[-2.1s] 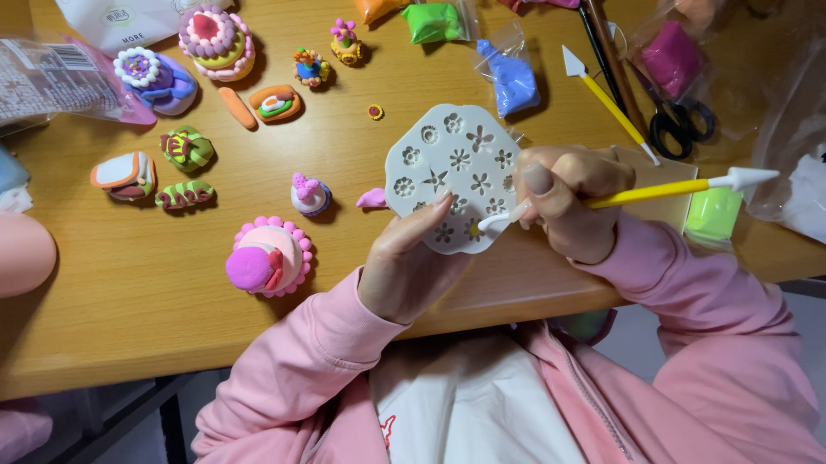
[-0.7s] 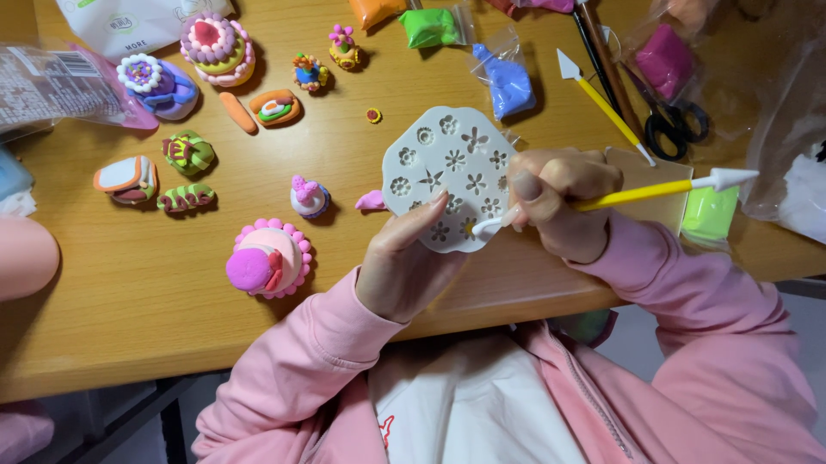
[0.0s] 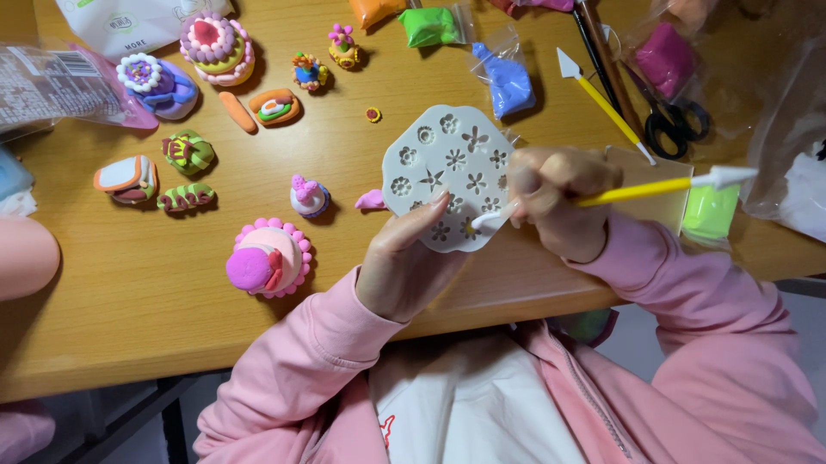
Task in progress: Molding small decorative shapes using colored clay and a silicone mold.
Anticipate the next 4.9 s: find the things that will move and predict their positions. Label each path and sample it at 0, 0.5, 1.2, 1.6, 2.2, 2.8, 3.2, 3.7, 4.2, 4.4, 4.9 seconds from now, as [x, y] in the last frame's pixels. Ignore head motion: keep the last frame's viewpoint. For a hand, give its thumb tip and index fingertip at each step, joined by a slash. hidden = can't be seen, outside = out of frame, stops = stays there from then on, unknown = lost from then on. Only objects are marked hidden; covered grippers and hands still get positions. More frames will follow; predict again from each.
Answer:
white silicone flower mold: [452, 178] [451, 179] [451, 178] [452, 177] [456, 178] [448, 174] [445, 167] [446, 171] [443, 169] [453, 175] [484, 141]
yellow sculpting tool with curved white tip: [619, 195] [619, 190] [620, 201] [618, 208] [717, 184] [547, 299] [530, 287] [564, 289] [557, 279] [620, 175] [620, 143]
left hand: [452, 202]/[473, 160] [450, 199]/[474, 157] [450, 200]/[474, 159] [451, 202]/[476, 159] [446, 200]/[472, 163] [434, 198]/[465, 179] [432, 205]/[455, 160] [436, 201]/[468, 161] [436, 206]/[456, 168] [446, 205]/[469, 161] [457, 211]/[457, 146]
right hand: [512, 175]/[522, 212] [518, 171]/[523, 210] [512, 183]/[526, 218] [509, 190]/[525, 220] [702, 142]/[602, 175] [496, 294]/[467, 230] [476, 268]/[462, 228] [508, 264]/[474, 221] [501, 239]/[471, 197] [575, 152]/[537, 111] [544, 143]/[542, 129]

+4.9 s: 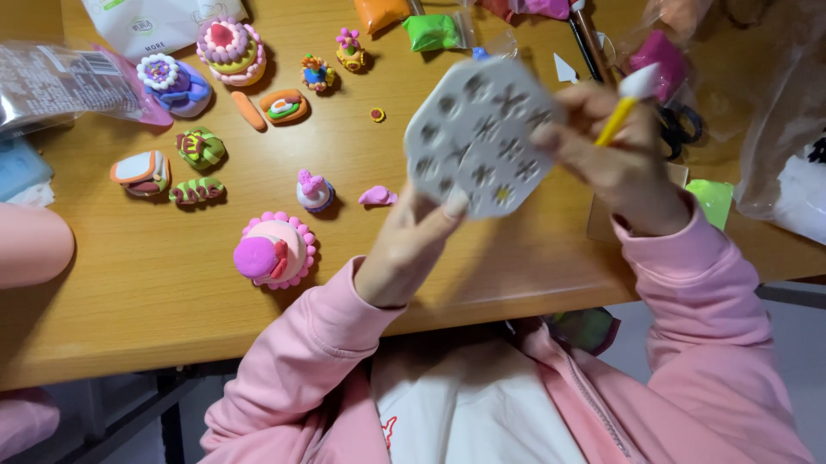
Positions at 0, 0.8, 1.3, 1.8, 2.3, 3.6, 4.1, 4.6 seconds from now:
white silicone flower mold: [483, 137] [489, 222] [486, 222] stops
yellow sculpting tool with curved white tip: [609, 131] [553, 183] [562, 164] [589, 118] [568, 92] [558, 107] stops
lump of pink clay: [377, 196] hidden hidden hidden hidden [404, 192] stops
bag of yellow clay: hidden [471, 134] [471, 134] [471, 134] [471, 134] [459, 138] [506, 109] [512, 110]
left hand: [457, 198]/[457, 140] [407, 164]/[414, 151] [417, 150]/[420, 149] [382, 147]/[396, 135] [378, 201]/[385, 195] [404, 192]/[399, 194] stops
right hand: [539, 136]/[537, 124] [518, 206]/[536, 208] [540, 173]/[551, 200] [553, 129]/[565, 110] [567, 91]/[587, 121] [425, 88]/[439, 87] [483, 167]/[476, 117] [471, 261]/[456, 214]

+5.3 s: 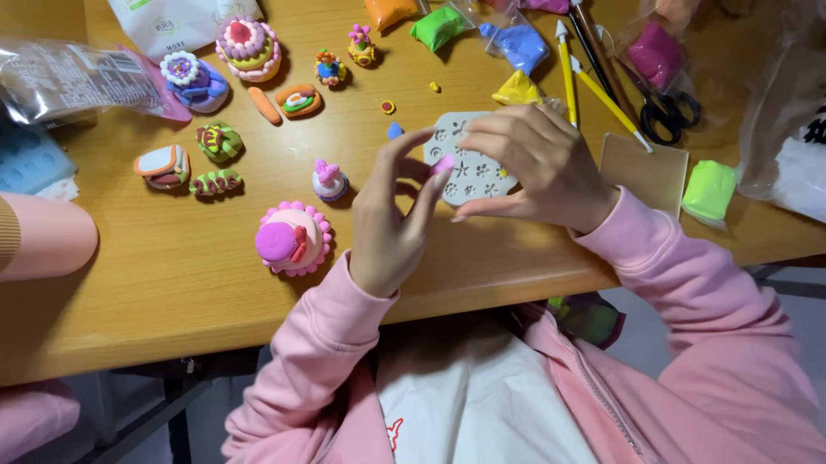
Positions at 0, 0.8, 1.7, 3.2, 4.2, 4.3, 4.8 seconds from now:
lump of pink clay: [443, 165] [478, 149] [381, 237] [480, 221] [488, 213] [487, 215] [486, 202]
pink tiered clay cake with red bow: [293, 238] [293, 238] [263, 196] [288, 238] [288, 238] [288, 238] [310, 162]
small clay cupcake with pink bow: [329, 180] [329, 180] [329, 180] [332, 181] [376, 162] stops
left hand: [447, 172]/[434, 136] [336, 258]/[254, 202] [294, 204]/[227, 156] [329, 178]/[345, 118] [349, 252]/[316, 122] [324, 273]/[296, 161] [325, 166]/[318, 101]
right hand: [450, 211]/[462, 139] [465, 158]/[475, 150] [382, 249]/[377, 239] [475, 228]/[465, 219] [480, 221]/[474, 210] [481, 223]/[471, 210] [477, 215]/[473, 200]

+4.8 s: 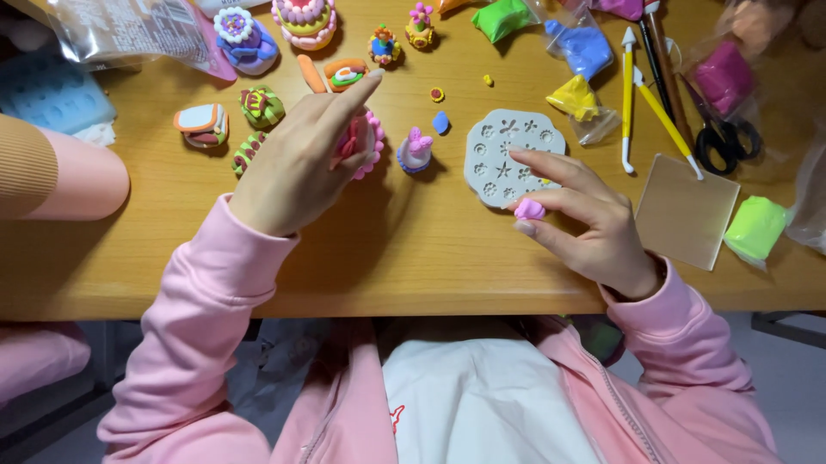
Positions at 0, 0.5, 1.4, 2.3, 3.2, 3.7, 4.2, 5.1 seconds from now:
lump of pink clay: [529, 210] [502, 230] [503, 226] [492, 214] [494, 228] [517, 255] [511, 243] [501, 219]
small pinch of pink clay: hidden hidden hidden hidden hidden [606, 85] [584, 107] hidden
left hand: [366, 148]/[373, 80] [496, 235]/[481, 222] [510, 236]/[488, 240] [494, 223]/[482, 214] [496, 234]/[480, 228] [508, 257]/[540, 229] [507, 240]/[499, 239] [501, 236]/[486, 239]
right hand: [518, 222]/[516, 206] [502, 237]/[503, 227] [497, 236]/[536, 224] [507, 202]/[504, 232] [503, 212]/[511, 241] [611, 98]/[609, 62] [586, 112]/[567, 108] [507, 241]/[510, 235]

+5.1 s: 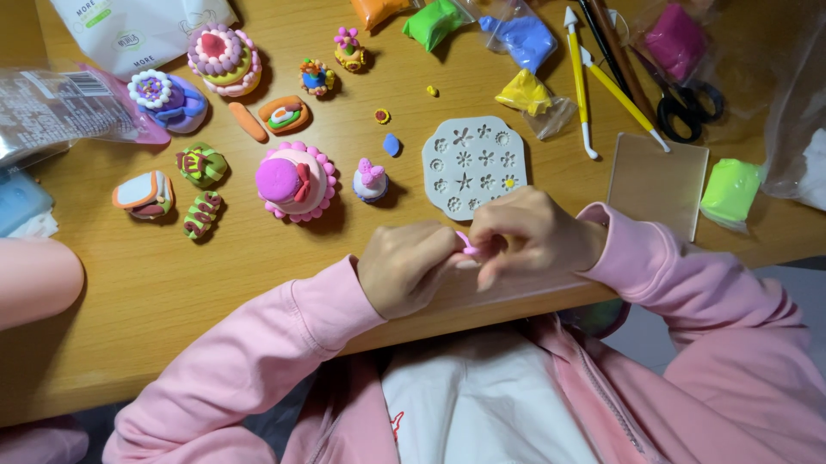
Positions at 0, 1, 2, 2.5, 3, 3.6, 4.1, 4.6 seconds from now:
small pinch of pink clay: hidden [514, 145] [534, 132] hidden hidden hidden hidden hidden
left hand: [469, 263]/[456, 264] [474, 237]/[477, 234] [483, 257]/[493, 228] [475, 252]/[470, 245] [469, 229]/[476, 229] [400, 135]/[514, 128] [367, 71]/[500, 16] [375, 67]/[504, 24]
right hand: [473, 271]/[478, 259] [520, 151]/[502, 141] [526, 148]/[518, 138] [459, 244]/[451, 237] [455, 240]/[439, 220] [470, 249]/[438, 221] [464, 260]/[441, 211] [478, 209]/[453, 161]

